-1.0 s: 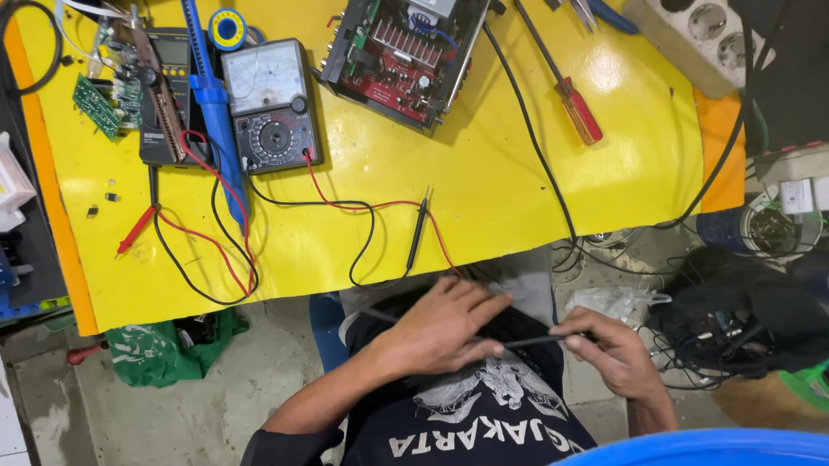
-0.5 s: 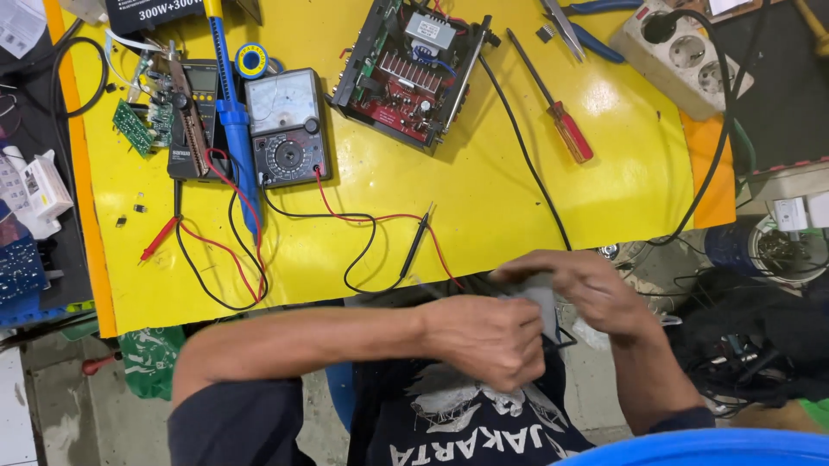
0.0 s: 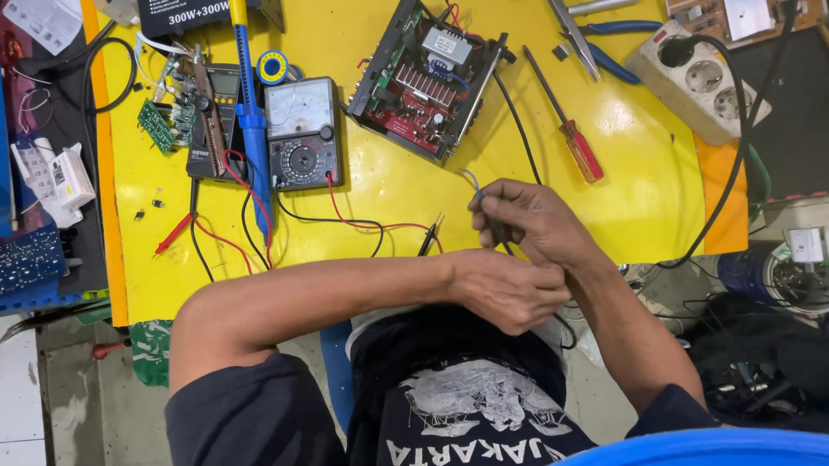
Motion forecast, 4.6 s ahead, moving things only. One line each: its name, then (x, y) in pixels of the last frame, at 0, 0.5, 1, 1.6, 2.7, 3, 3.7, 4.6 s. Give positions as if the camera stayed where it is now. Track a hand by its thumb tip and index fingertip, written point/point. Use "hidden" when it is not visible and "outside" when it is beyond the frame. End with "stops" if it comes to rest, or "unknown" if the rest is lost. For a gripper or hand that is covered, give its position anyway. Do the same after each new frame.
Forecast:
black cable with exposed wire ends: (503, 241) (539, 243) (538, 242) (524, 123) (523, 118) (519, 119) (520, 112) (548, 213)
left hand: (551, 306)/(540, 298) (478, 161)/(477, 155) (468, 143)/(476, 141) (482, 126)/(464, 101) (483, 108)/(467, 98) (483, 109)/(467, 97) (481, 119)/(468, 98) (497, 85)/(493, 94)
right hand: (486, 201)/(477, 206) (508, 165)/(493, 156) (491, 152)/(489, 155) (512, 109)/(512, 112) (509, 107)/(512, 112) (505, 109)/(509, 113) (509, 98)/(505, 100) (508, 97)/(505, 97)

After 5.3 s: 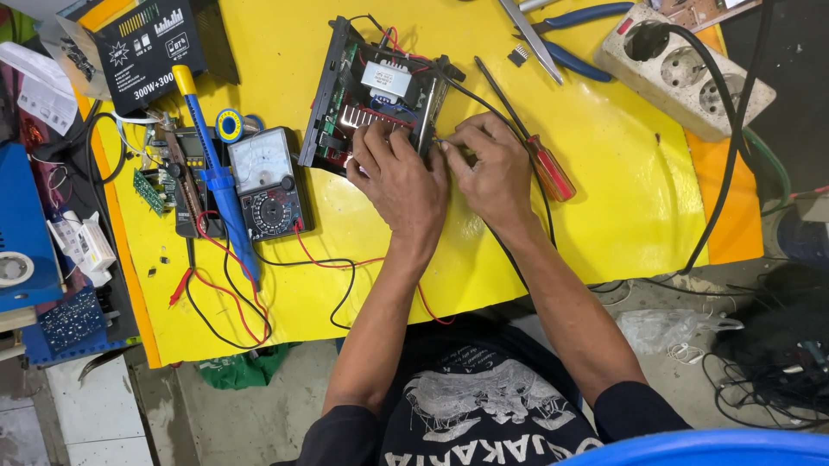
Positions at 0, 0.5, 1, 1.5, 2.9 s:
black cable with exposed wire ends: (505, 252) (502, 246) (500, 241) (504, 243) (440, 204)
open amplifier chassis with red circuit board: (376, 102) (374, 101) (375, 100) (375, 99) (352, 121)
left hand: (432, 152)/(407, 140) (431, 150)/(405, 141) (430, 148)/(404, 146) (424, 149)/(404, 146) (312, 168)/(320, 145)
right hand: (448, 143)/(450, 144) (447, 144)/(449, 144) (446, 143)/(448, 144) (443, 143)/(442, 147) (426, 193)/(418, 186)

